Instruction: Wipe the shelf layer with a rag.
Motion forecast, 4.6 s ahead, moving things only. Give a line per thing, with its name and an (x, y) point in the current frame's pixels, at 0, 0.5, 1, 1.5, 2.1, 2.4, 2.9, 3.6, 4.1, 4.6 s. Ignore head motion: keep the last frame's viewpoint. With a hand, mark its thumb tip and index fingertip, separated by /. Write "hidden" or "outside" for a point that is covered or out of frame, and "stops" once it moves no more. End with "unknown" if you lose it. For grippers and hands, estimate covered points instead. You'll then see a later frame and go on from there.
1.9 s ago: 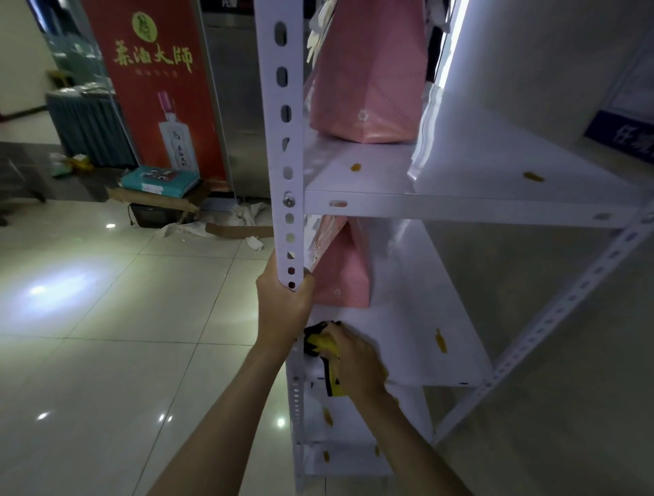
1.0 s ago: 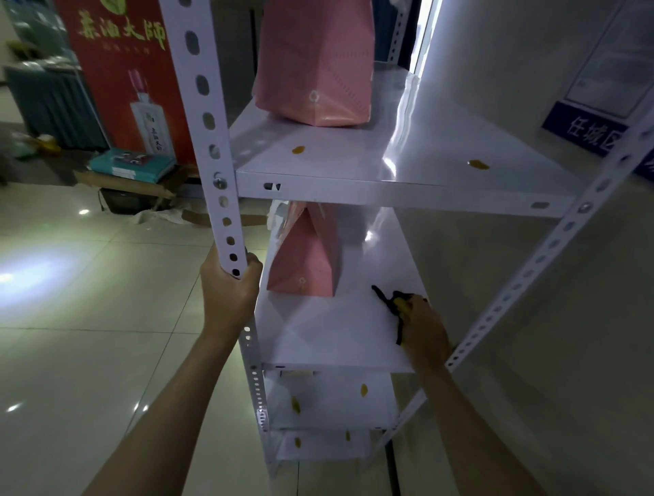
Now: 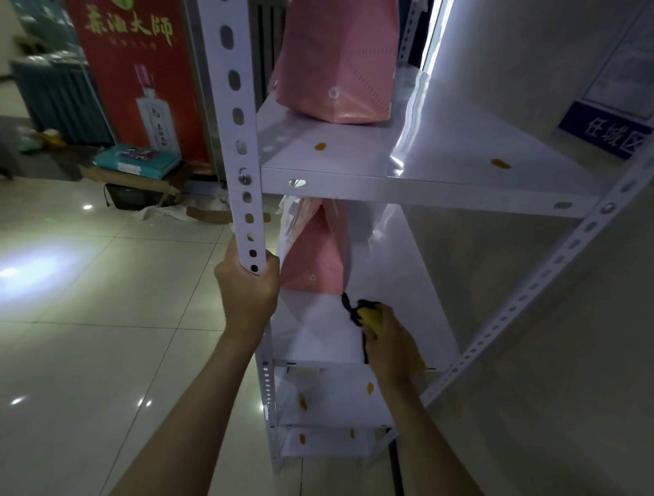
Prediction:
yellow rag with black trim: (372, 325) (326, 339) (332, 335) (340, 325) (346, 130) (343, 129) (337, 128) (315, 137) (520, 137) (484, 156)
left hand: (270, 252)/(261, 265) (271, 251)/(264, 259) (272, 253)/(267, 256) (274, 255)/(267, 260) (275, 62)/outside (258, 21)/(234, 3) (249, 37)/(232, 21) (249, 16)/outside (255, 18)/outside (256, 17)/outside
right hand: (366, 325)/(372, 306) (327, 334)/(328, 315) (331, 321)/(340, 310) (338, 311)/(314, 290) (332, 127)/(314, 100) (332, 123)/(319, 103) (326, 124)/(317, 98) (306, 132)/(293, 108) (507, 118)/(504, 128) (466, 148)/(461, 140)

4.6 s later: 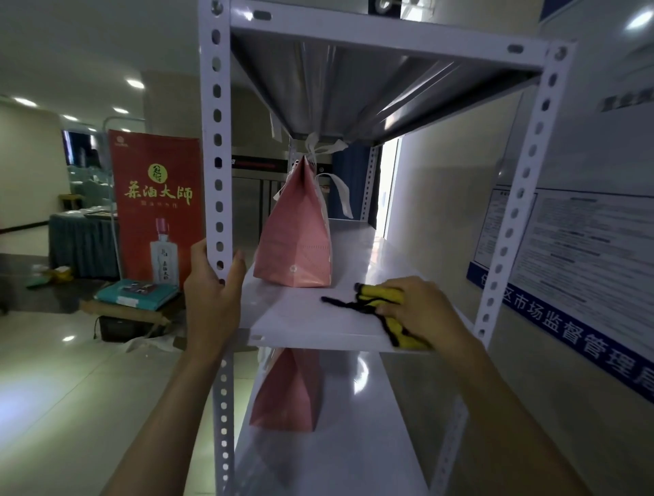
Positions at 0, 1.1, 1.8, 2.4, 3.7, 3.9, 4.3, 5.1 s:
yellow rag with black trim: (391, 312) (349, 308) (274, 395) outside outside outside outside outside
left hand: (241, 251)/(228, 244) (242, 248)/(226, 240) (233, 343)/(218, 307) (244, 451)/(230, 430) outside outside outside outside
right hand: (378, 307)/(376, 302) (354, 305)/(352, 304) (296, 391)/(282, 358) outside outside outside outside outside

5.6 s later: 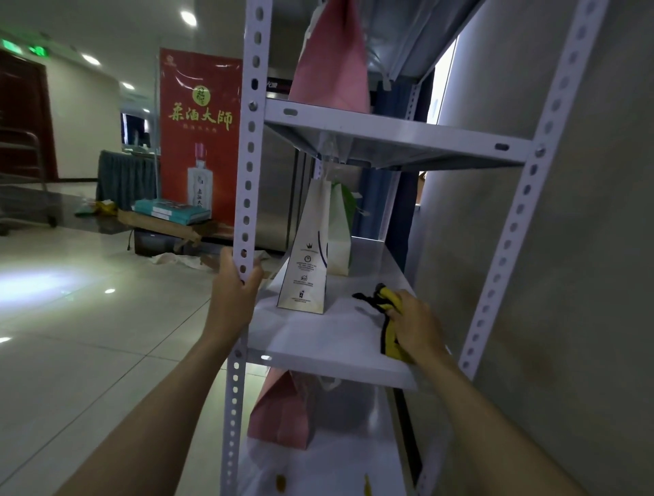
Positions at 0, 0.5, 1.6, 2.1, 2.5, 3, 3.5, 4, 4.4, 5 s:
yellow rag with black trim: (390, 320) (361, 333) (332, 352) (323, 480) outside (258, 480) (293, 486) outside (365, 468) (357, 475)
left hand: (259, 260)/(249, 256) (256, 261)/(245, 258) (259, 271)/(248, 268) (258, 321)/(244, 324) (248, 348)/(238, 336) (239, 351)/(232, 339) (241, 349)/(233, 337) (239, 349)/(232, 338) (240, 351)/(232, 341) (240, 350)/(237, 351)
right hand: (395, 309)/(393, 307) (355, 335)/(364, 330) (329, 343)/(329, 335) (326, 468)/(301, 453) (301, 486)/(296, 463) (258, 479)/(264, 487) (298, 481)/(292, 470) outside/(280, 475) (372, 472)/(371, 470) (369, 482)/(365, 469)

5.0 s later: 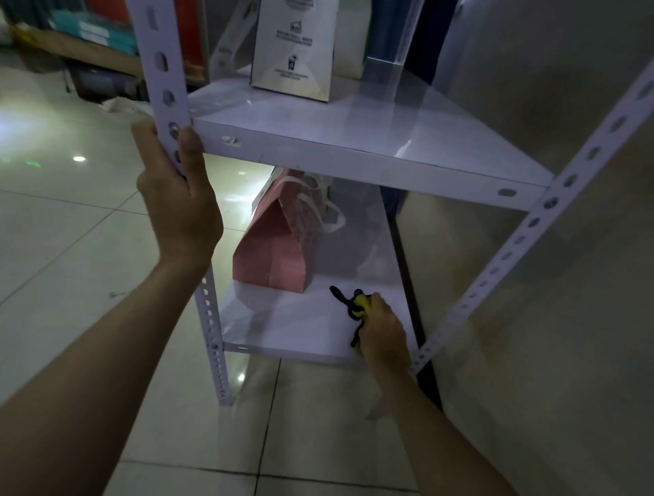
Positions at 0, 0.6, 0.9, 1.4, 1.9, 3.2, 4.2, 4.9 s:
yellow rag with black trim: (362, 315) (359, 322) (311, 329) (268, 431) outside (233, 353) hidden hidden
left hand: (184, 132)/(180, 137) (184, 132)/(186, 148) (187, 133)/(187, 144) (212, 314)/(194, 294) outside (218, 366)/(219, 321) unknown
right hand: (374, 321)/(370, 309) (369, 327)/(368, 311) (314, 329)/(320, 324) (274, 403)/(275, 385) outside (256, 367)/(271, 308) unknown

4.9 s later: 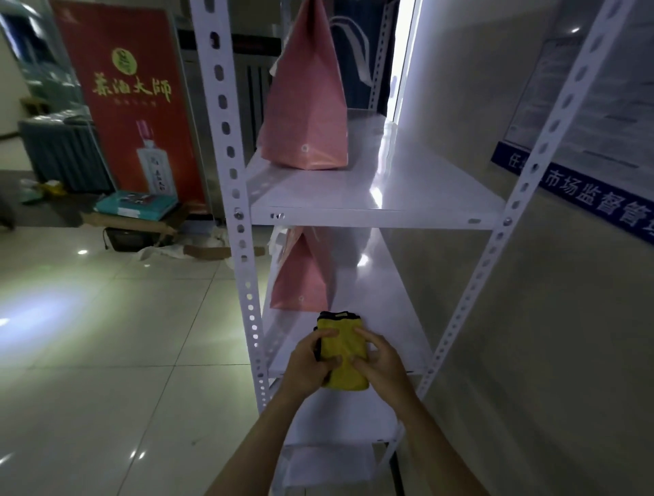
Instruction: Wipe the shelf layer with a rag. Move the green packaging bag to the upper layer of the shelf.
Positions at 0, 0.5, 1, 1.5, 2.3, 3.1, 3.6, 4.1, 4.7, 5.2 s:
yellow rag with black trim: (342, 351) (347, 337) (334, 343) stops
left hand: (337, 361)/(337, 335) (349, 340)/(333, 319) (319, 363)/(318, 358) (178, 411)/(178, 403) (106, 322)/(112, 318) (157, 239)/(164, 240) (175, 223)/(180, 226) (218, 212)/(223, 214) (256, 201)/(260, 205) (279, 198)/(284, 198)
right hand: (350, 359)/(354, 331) (355, 343)/(356, 328) (360, 364)/(363, 363) (228, 412)/(233, 408) (173, 324)/(182, 313) (182, 259)/(182, 260) (191, 245)/(192, 248) (226, 233)/(227, 234) (254, 231)/(255, 231) (269, 224)/(274, 219)

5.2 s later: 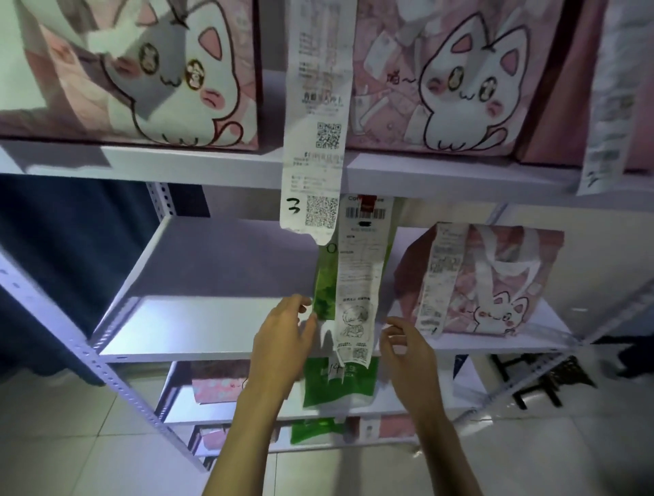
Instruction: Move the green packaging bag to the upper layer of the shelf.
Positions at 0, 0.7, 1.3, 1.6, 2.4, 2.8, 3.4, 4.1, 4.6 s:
green paper bag with long receipt: (354, 266) (364, 264) (329, 316) (264, 443) outside outside (285, 469) outside outside
green and white tote bag tagged 14: (340, 384) (340, 384) (340, 384) (340, 384) (340, 384) (340, 384) (344, 375) (353, 434) outside
left hand: (315, 312)/(310, 303) (331, 274)/(334, 273) (292, 334)/(296, 339) (217, 477)/(221, 486) outside outside (274, 469)/(268, 479) outside outside
right hand: (385, 337)/(384, 323) (388, 303)/(378, 294) (360, 351)/(355, 351) (308, 474)/(302, 482) outside outside (370, 386)/(375, 379) (391, 441)/(384, 443) outside

